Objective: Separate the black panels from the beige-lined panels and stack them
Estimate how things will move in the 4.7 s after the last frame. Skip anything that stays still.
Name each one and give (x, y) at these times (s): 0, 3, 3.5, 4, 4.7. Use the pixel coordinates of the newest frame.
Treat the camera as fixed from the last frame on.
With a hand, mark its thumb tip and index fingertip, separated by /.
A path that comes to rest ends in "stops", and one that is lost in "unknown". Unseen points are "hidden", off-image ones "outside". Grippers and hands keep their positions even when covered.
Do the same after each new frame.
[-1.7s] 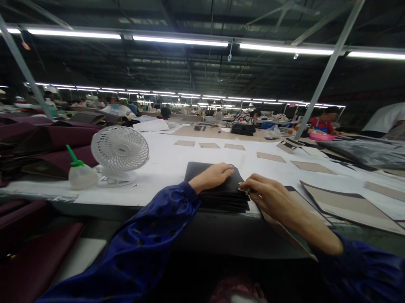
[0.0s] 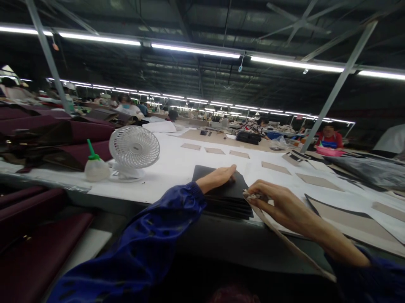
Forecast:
black panel with beige lining: (306, 215) (306, 215) (306, 215) (306, 215) (312, 202)

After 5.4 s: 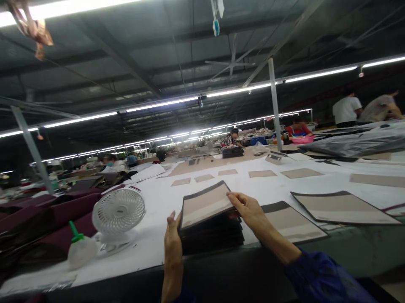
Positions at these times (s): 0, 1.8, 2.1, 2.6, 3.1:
black panel with beige lining: (206, 205) (205, 213) (205, 213) hidden hidden
black panel with beige lining: (292, 224) (248, 229) (266, 268) (219, 210) (205, 207)
left hand: (168, 216)/(179, 211) (246, 241)/(233, 220) (242, 246)/(235, 228) (190, 199)/(182, 188) (186, 200)/(183, 192)
right hand: (228, 194)/(224, 196) outside/(251, 285) (292, 253)/(287, 236) (250, 200)/(249, 192) (225, 203)/(225, 199)

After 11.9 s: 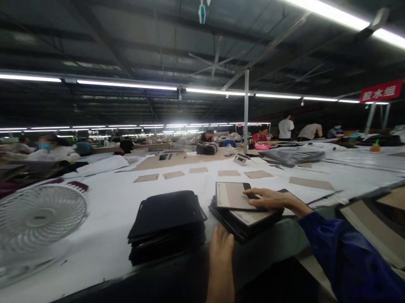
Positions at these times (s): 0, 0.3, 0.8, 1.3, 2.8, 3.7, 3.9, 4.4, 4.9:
black panel with beige lining: (237, 195) (234, 197) (236, 201) (199, 169) (147, 205) (147, 205) (147, 205) (147, 205) hidden
black panel with beige lining: hidden hidden hidden (238, 208) (238, 208) (179, 212) stops
black panel with beige lining: hidden hidden hidden hidden hidden (241, 207) (240, 202) (237, 175) (198, 174)
left hand: (229, 233)/(216, 223) (235, 246)/(228, 226) (229, 255)/(236, 249) (134, 192)/(141, 189) (127, 237)/(125, 226) (251, 238)/(239, 210) (253, 226)/(247, 209) (217, 183)/(221, 182) (175, 195)/(177, 191)
right hand: (249, 202)/(244, 194) (246, 207)/(243, 204) (231, 213)/(230, 206) (224, 166)/(217, 159) (249, 233)/(240, 216) (263, 232)/(242, 207) (257, 214)/(246, 211) (248, 198)/(243, 197) (244, 181)/(232, 185)

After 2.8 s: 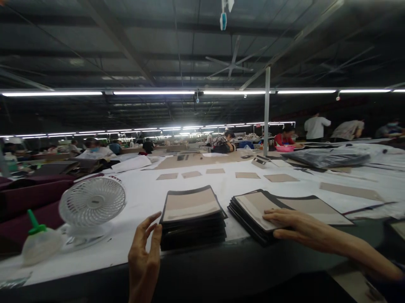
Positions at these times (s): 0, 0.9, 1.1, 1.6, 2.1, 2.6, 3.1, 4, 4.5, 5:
black panel with beige lining: (261, 209) (205, 206) (205, 206) (205, 206) (205, 206) (205, 206) hidden hidden hidden hidden
black panel with beige lining: hidden (263, 208) (263, 203) (260, 176) (222, 173) (197, 189) (186, 202) (192, 204) stops
black panel with beige lining: hidden hidden hidden (274, 209) (274, 209) (274, 209) (274, 209) (274, 209) (266, 207) (276, 186)
left hand: (162, 223)/(159, 214) (275, 239)/(261, 211) (278, 228)/(270, 211) (239, 183)/(242, 182) (199, 191)/(201, 188) (179, 207)/(173, 204) (175, 217)/(162, 209) (162, 223)/(152, 211) (168, 228)/(162, 212) (167, 226)/(163, 212)
right hand: (273, 235)/(262, 218) (288, 235)/(264, 209) (282, 216)/(268, 213) (272, 199)/(266, 198) (267, 182)/(254, 185) (221, 191)/(219, 185) (216, 201)/(216, 197) (236, 218)/(240, 197) (276, 242)/(265, 218) (280, 166)/(283, 174)

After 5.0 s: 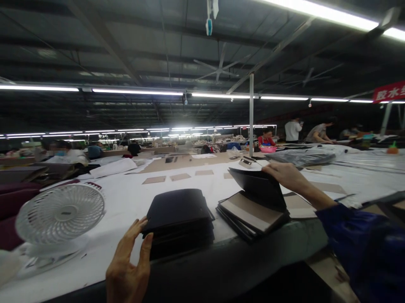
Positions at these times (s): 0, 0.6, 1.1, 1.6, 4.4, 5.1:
black panel with beige lining: (259, 186) (257, 184) (269, 210) (243, 247) (168, 211) hidden
black panel with beige lining: (250, 212) (250, 212) hidden hidden hidden (177, 228)
left hand: (150, 235)/(146, 220) (261, 235)/(255, 215) (227, 215)/(213, 204) (203, 219)/(195, 205) (218, 225)/(193, 203) (159, 202)/(165, 181)
right hand: (262, 166)/(265, 174) (264, 171)/(265, 175) (285, 175)/(287, 180) (262, 166)/(247, 181) unknown

